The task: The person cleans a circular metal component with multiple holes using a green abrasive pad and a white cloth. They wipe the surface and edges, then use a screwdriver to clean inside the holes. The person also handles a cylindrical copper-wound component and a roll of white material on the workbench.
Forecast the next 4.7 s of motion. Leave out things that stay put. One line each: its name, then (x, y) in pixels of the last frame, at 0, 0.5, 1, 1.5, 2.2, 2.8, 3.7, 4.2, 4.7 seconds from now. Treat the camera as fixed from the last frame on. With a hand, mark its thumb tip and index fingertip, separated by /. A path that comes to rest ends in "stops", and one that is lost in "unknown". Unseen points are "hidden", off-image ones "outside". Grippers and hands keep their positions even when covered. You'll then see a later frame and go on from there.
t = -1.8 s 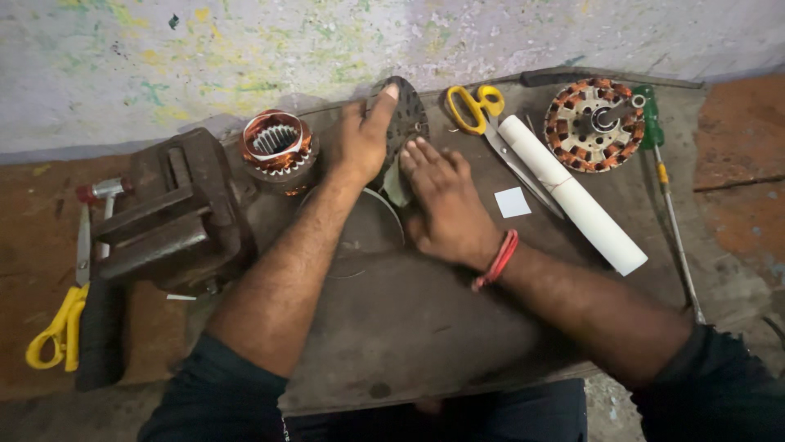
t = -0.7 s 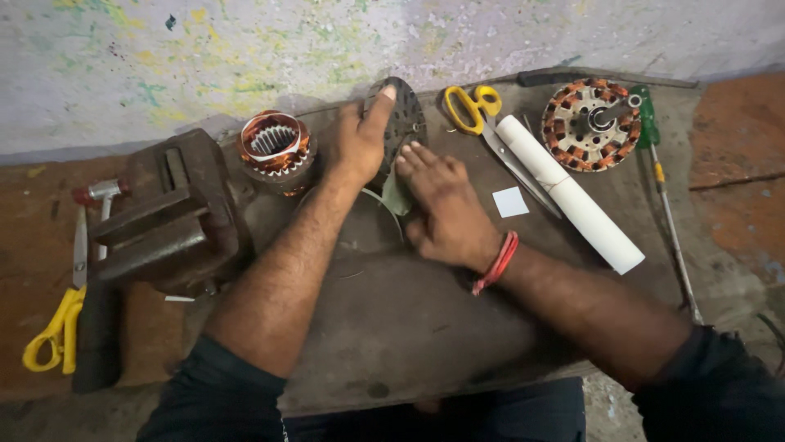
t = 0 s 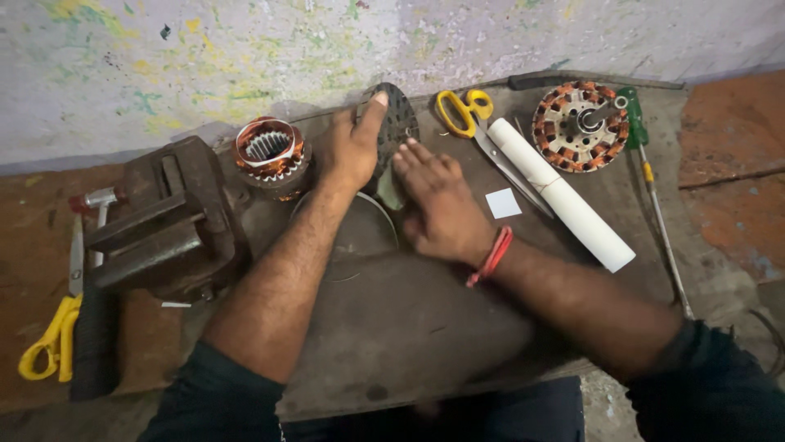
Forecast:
green abrasive pad: (389, 189) (396, 183) (404, 166) (407, 164) (460, 124) (453, 133) (405, 185) (400, 177) (388, 202)
left hand: (382, 100)/(373, 106) (386, 96)/(369, 110) (383, 98)/(374, 110) (379, 97)/(353, 104) (404, 189)/(371, 99) (379, 117)/(374, 107) (382, 122)/(382, 102) (377, 124)/(384, 108) (379, 120)/(376, 105)
right hand: (421, 211)/(402, 147) (425, 213)/(408, 149) (424, 206)/(414, 141) (404, 194)/(417, 146) (460, 138)/(452, 137) (456, 147)/(456, 134) (421, 216)/(415, 150) (422, 206)/(413, 144) (410, 221)/(395, 160)

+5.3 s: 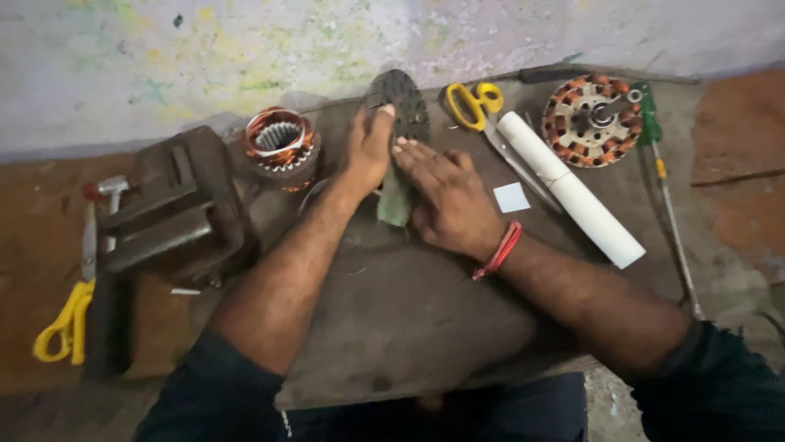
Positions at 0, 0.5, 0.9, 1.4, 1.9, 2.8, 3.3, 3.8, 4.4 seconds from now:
green abrasive pad: (394, 198) (421, 195) (403, 248) stops
yellow-handled scissors: (492, 131) (492, 131) (483, 124) (476, 142) (493, 98) (515, 76) (538, 155) (529, 163) (509, 145)
left hand: (385, 112)/(380, 106) (386, 117)/(381, 99) (386, 112)/(370, 106) (387, 106)/(365, 95) (390, 105)/(381, 87) (418, 137)/(417, 147) (420, 158)/(408, 154) (413, 160)/(410, 140) (394, 115)/(352, 93)
right hand: (419, 210)/(396, 150) (438, 183)/(435, 184) (485, 157)/(492, 146) (487, 156)/(488, 138) (499, 125)/(497, 98) (488, 138)/(502, 101) (450, 177)/(458, 143) (452, 177)/(431, 134) (478, 132)/(479, 116)

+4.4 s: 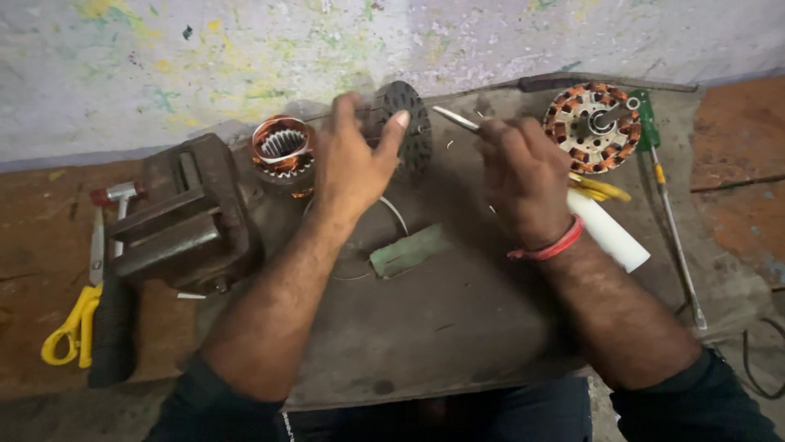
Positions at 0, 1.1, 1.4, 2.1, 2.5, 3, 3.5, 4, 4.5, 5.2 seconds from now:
yellow-handled scissors: (515, 150) (498, 149) (514, 176) (510, 180) (505, 180) (500, 179) (499, 182) (500, 184) (493, 185) (489, 184)
left hand: (398, 120)/(357, 99) (397, 90)/(391, 102) (395, 88)/(394, 98) (382, 85)/(378, 100) (388, 84)/(384, 103) (392, 89)/(391, 108) (396, 93)/(392, 102) (402, 92)/(388, 96) (398, 97)/(399, 104) (399, 101)/(401, 115)
right hand: (483, 137)/(485, 121) (465, 151)/(470, 125) (452, 138)/(450, 132) (445, 144)/(444, 136) (440, 141)/(442, 139) (438, 144)/(440, 139) (436, 145)/(442, 144) (439, 144)/(442, 141) (434, 147)/(439, 145) (435, 150)/(437, 144)

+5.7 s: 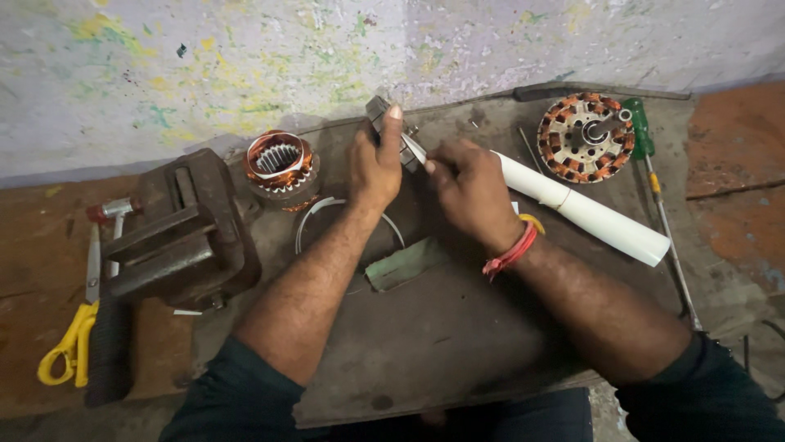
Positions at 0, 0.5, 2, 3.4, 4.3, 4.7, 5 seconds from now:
yellow-handled scissors: (481, 200) (479, 193) (481, 202) (484, 203) (524, 210) (555, 223) (555, 223)
left hand: (396, 114)/(391, 117) (392, 117)/(390, 129) (397, 115)/(379, 124) (393, 110)/(378, 123) (382, 111)/(353, 96) (404, 133)/(366, 91) (394, 123)/(363, 116)
right hand: (429, 163)/(430, 158) (430, 161)/(431, 157) (431, 165)/(434, 164) (432, 167)/(435, 163) (459, 212)/(469, 185) (425, 293)/(404, 254) (418, 263)/(415, 250)

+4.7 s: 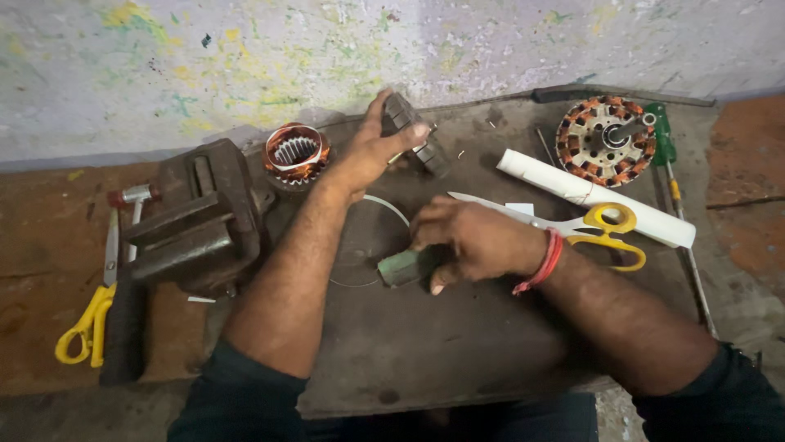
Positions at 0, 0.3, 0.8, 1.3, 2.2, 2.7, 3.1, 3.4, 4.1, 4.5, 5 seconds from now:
dark slotted metal disc with shaft: (415, 133) (413, 131) (412, 132) (424, 132) (443, 134) (445, 146) (435, 141) (437, 133) (442, 143) stops
green abrasive pad: (406, 265) (407, 259) (437, 212) (482, 133) (463, 155) (449, 114) (444, 126) (453, 155) (463, 121) (462, 132) (460, 124)
left hand: (426, 131)/(388, 88) (417, 120)/(383, 113) (447, 154)/(357, 108) (456, 174)/(389, 85) (465, 192)/(408, 83) (454, 196)/(422, 81) (446, 188)/(416, 83) (441, 187)/(416, 78) (450, 199)/(430, 81) (453, 203)/(435, 89) (458, 206)/(435, 85)
right hand: (442, 291)/(422, 251) (435, 261)/(432, 248) (467, 224)/(477, 222) (506, 150)/(502, 143) (468, 154)/(488, 154) (453, 124)/(464, 110) (446, 134)/(475, 143) (449, 157)/(463, 143) (457, 114)/(488, 129) (456, 117)/(485, 126) (450, 117)/(479, 125)

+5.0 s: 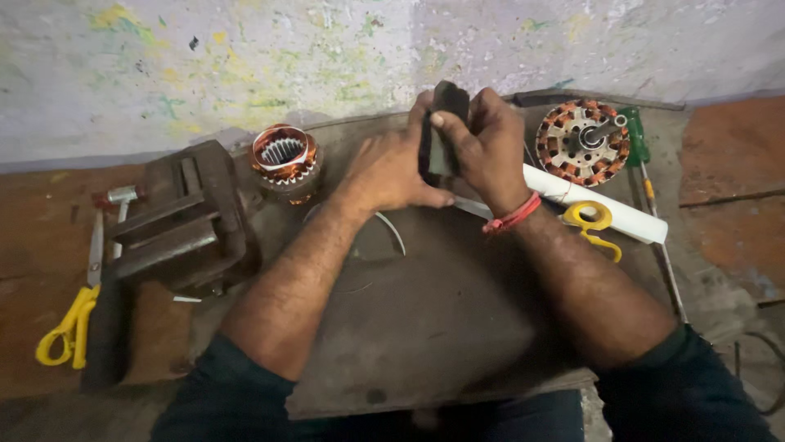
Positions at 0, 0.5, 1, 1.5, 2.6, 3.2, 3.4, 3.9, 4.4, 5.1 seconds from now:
dark slotted metal disc with shaft: (428, 145) (431, 146) (424, 148) (423, 141) (426, 138) (431, 137) (433, 167) (434, 166) (436, 159) (428, 149)
green abrasive pad: (446, 125) (451, 117) (444, 124) (444, 127) (448, 180) (441, 187) (432, 132) (433, 136) (434, 121) (465, 129)
left hand: (445, 204)/(421, 86) (442, 203)/(420, 89) (438, 204)/(418, 88) (437, 201)/(417, 86) (421, 192)/(410, 86) (415, 176)/(418, 80) (441, 204)/(426, 93) (442, 202)/(425, 87) (448, 209)/(433, 128) (449, 198)/(412, 97)
right hand: (436, 117)/(464, 125) (441, 122)/(464, 118) (432, 127)/(455, 113) (434, 127)/(449, 104) (435, 177)/(445, 128) (431, 170)/(447, 120) (434, 125)/(457, 103) (432, 126)/(462, 107) (444, 118)/(461, 117) (480, 136)/(489, 111)

